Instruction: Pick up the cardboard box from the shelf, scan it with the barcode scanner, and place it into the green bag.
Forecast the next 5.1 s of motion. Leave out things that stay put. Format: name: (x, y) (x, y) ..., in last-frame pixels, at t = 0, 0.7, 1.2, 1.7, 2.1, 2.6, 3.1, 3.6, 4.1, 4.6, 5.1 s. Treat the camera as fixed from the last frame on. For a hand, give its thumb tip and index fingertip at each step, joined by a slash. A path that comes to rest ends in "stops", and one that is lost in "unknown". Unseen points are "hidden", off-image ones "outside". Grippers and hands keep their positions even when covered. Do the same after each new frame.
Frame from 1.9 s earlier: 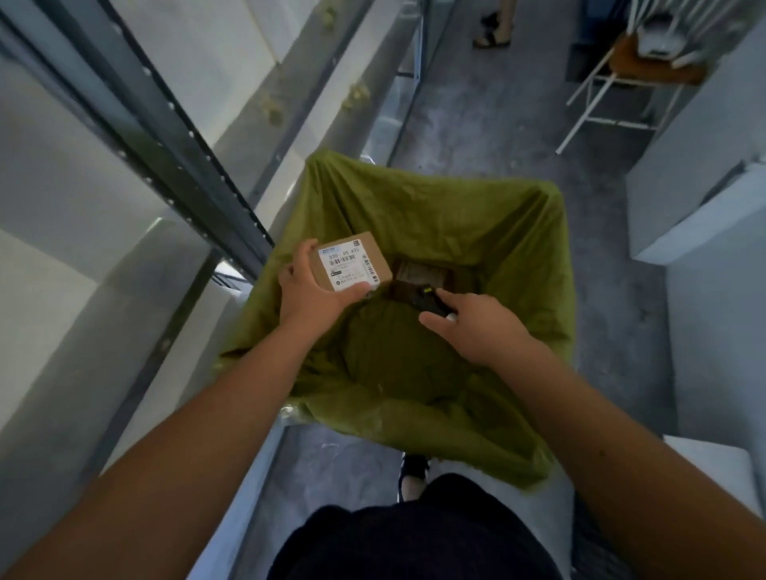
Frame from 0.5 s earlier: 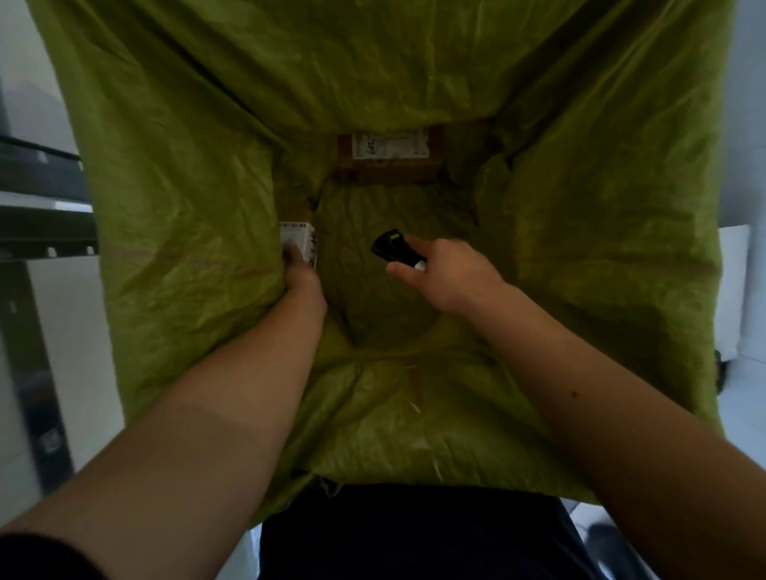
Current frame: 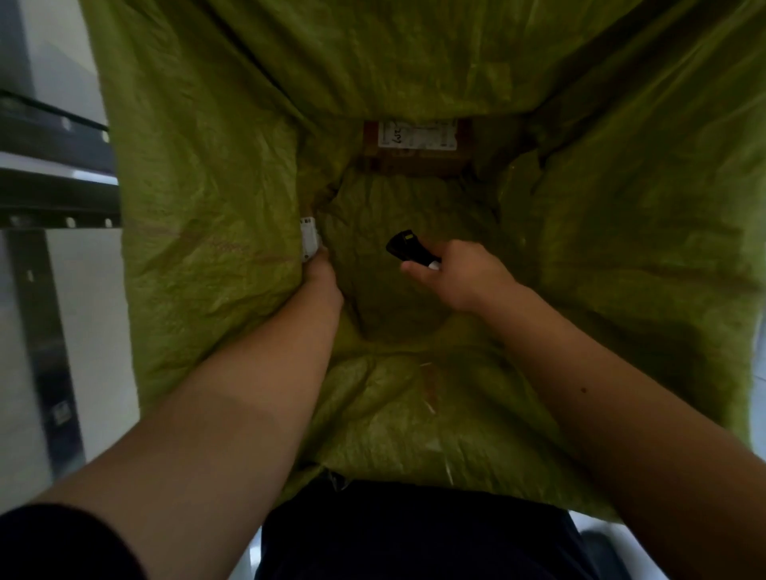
black barcode scanner: (412, 249) (411, 260) (445, 277) (460, 272) (96, 470) hidden hidden hidden hidden hidden hidden
left hand: (328, 248)/(324, 254) (331, 275)/(313, 268) (377, 299)/(340, 257) (385, 317)/(327, 253) outside unknown
right hand: (404, 262)/(424, 238) (403, 274)/(425, 248) (446, 301)/(459, 249) (448, 309)/(471, 217) (128, 578)/(20, 325) unknown

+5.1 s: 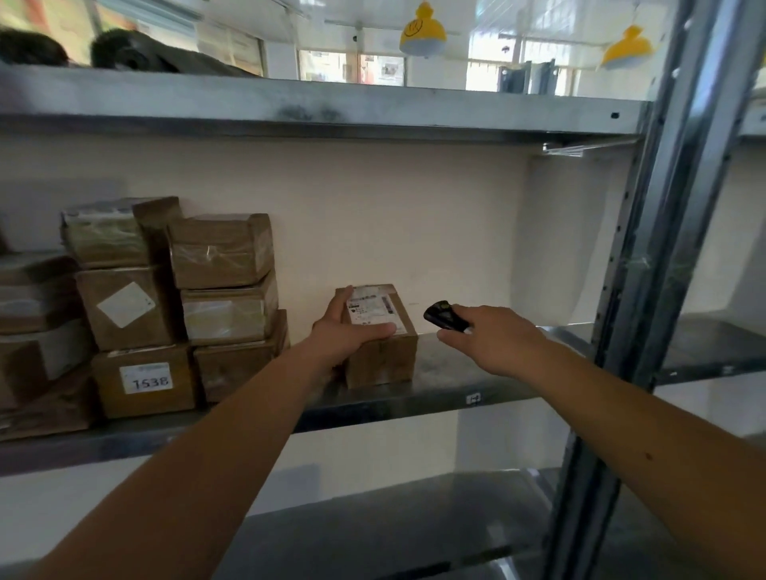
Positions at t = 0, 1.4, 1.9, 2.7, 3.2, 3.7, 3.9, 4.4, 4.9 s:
black barcode scanner: (446, 317) (493, 488) (504, 509) (529, 538) (537, 557) (533, 550) (533, 550) (529, 552) (527, 537)
cardboard box with red-stamped label: (378, 334) (385, 340) (387, 340) (386, 340) (388, 337) (386, 334) (386, 335) (384, 334) (409, 347)
left hand: (393, 325)/(353, 289) (412, 388)/(370, 300) (412, 395)/(370, 305) (416, 397)/(373, 302) (408, 392)/(371, 306) (406, 383)/(368, 299) (404, 385)/(367, 301) (410, 382)/(366, 293) (429, 404)/(389, 305)
right hand: (437, 329)/(448, 311) (483, 503)/(499, 443) (492, 528)/(507, 462) (515, 560)/(531, 491) outside/(541, 499) (516, 574)/(537, 500) (514, 574)/(534, 494) (512, 577)/(540, 513) (511, 560)/(539, 497)

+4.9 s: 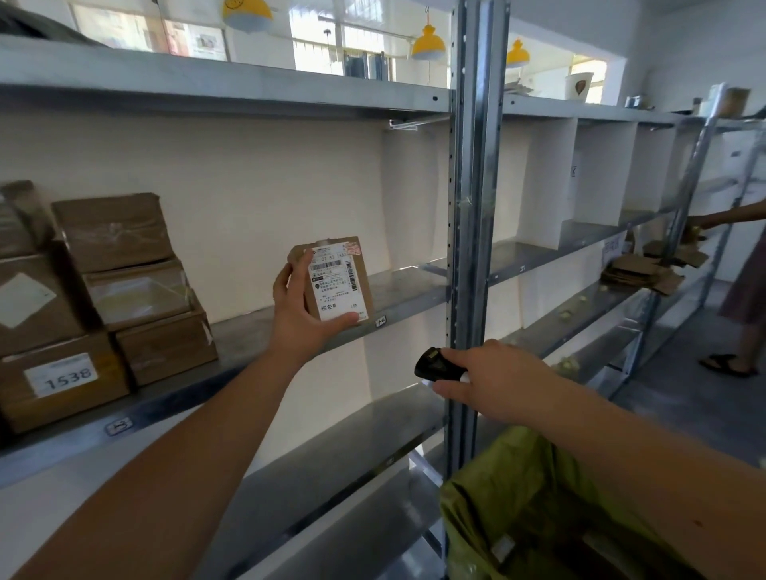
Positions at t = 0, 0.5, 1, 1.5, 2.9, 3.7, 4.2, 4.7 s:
black barcode scanner: (439, 367) (489, 409) (619, 521) (637, 553) outside outside outside (538, 471)
cardboard box with red-stamped label: (333, 281) (417, 328) (550, 434) (579, 482) outside outside stops
left hand: (357, 319)/(308, 253) (437, 368)/(392, 293) (560, 476)/(529, 393) (575, 523)/(560, 454) outside outside outside/(570, 539) (509, 463)/(487, 413)
right hand: (434, 378)/(440, 347) (482, 417)/(491, 393) (605, 522)/(623, 505) (629, 549)/(647, 548) outside outside outside (538, 479)/(544, 463)

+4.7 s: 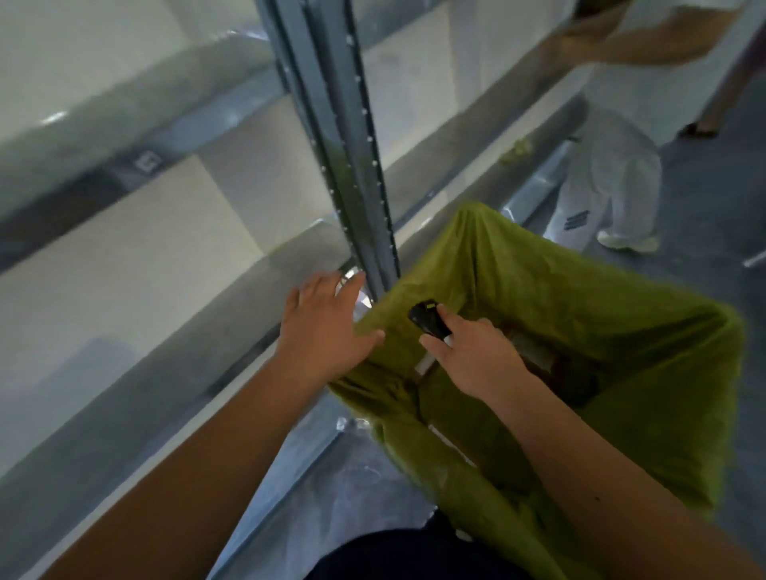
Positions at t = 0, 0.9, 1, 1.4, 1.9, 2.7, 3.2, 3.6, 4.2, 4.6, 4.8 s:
black barcode scanner: (430, 319) outside outside outside outside outside outside outside outside outside outside
left hand: (386, 326)/(361, 266) outside outside outside unknown
right hand: (425, 332)/(441, 305) outside outside outside outside outside outside outside outside outside outside

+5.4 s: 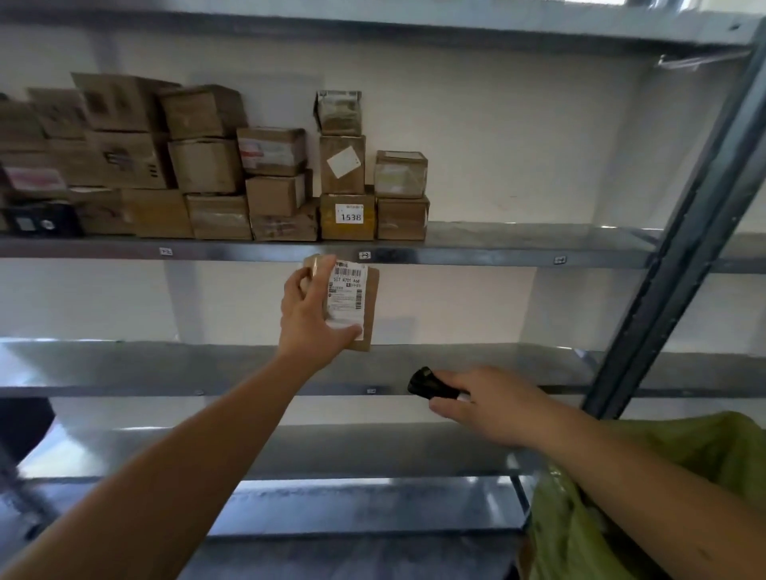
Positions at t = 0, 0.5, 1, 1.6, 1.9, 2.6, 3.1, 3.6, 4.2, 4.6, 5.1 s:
black barcode scanner: (433, 385) (459, 394) (588, 446) (765, 530) outside outside outside outside outside outside outside
brown taped cardboard box with barcode label: (345, 303) (382, 333) (514, 388) (700, 471) (739, 518) outside outside outside outside hidden hidden
left hand: (361, 331)/(329, 255) (393, 358)/(360, 285) (523, 418)/(496, 338) (709, 498)/(691, 419) (748, 545)/(733, 469) outside/(741, 569) outside outside outside outside outside/(729, 545)
right hand: (431, 395)/(426, 363) (456, 405)/(454, 375) (584, 454)/(587, 448) (761, 528)/outside outside outside outside outside outside outside outside

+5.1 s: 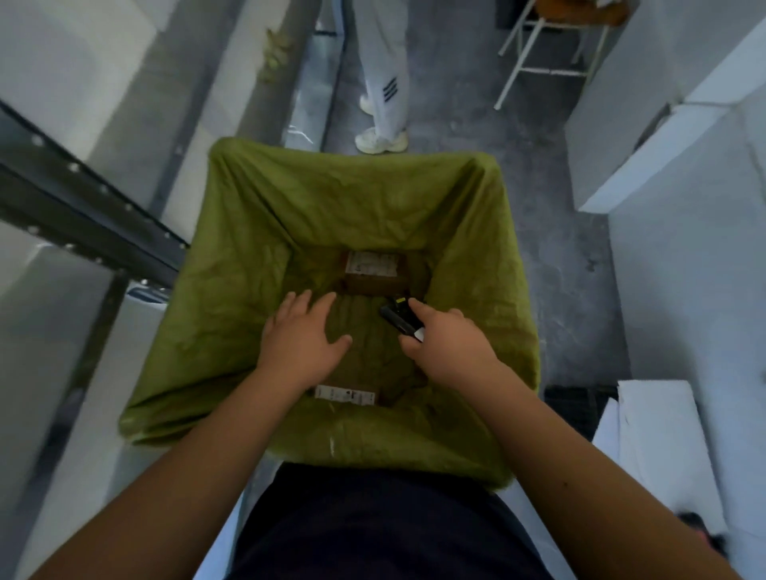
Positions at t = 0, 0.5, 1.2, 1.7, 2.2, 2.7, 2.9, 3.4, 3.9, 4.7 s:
black barcode scanner: (401, 318) (270, 316) outside hidden hidden hidden hidden hidden hidden hidden
left hand: (352, 330)/(329, 285) (230, 359)/(166, 313) outside unknown
right hand: (401, 333)/(413, 291) (271, 334)/(274, 289) outside unknown

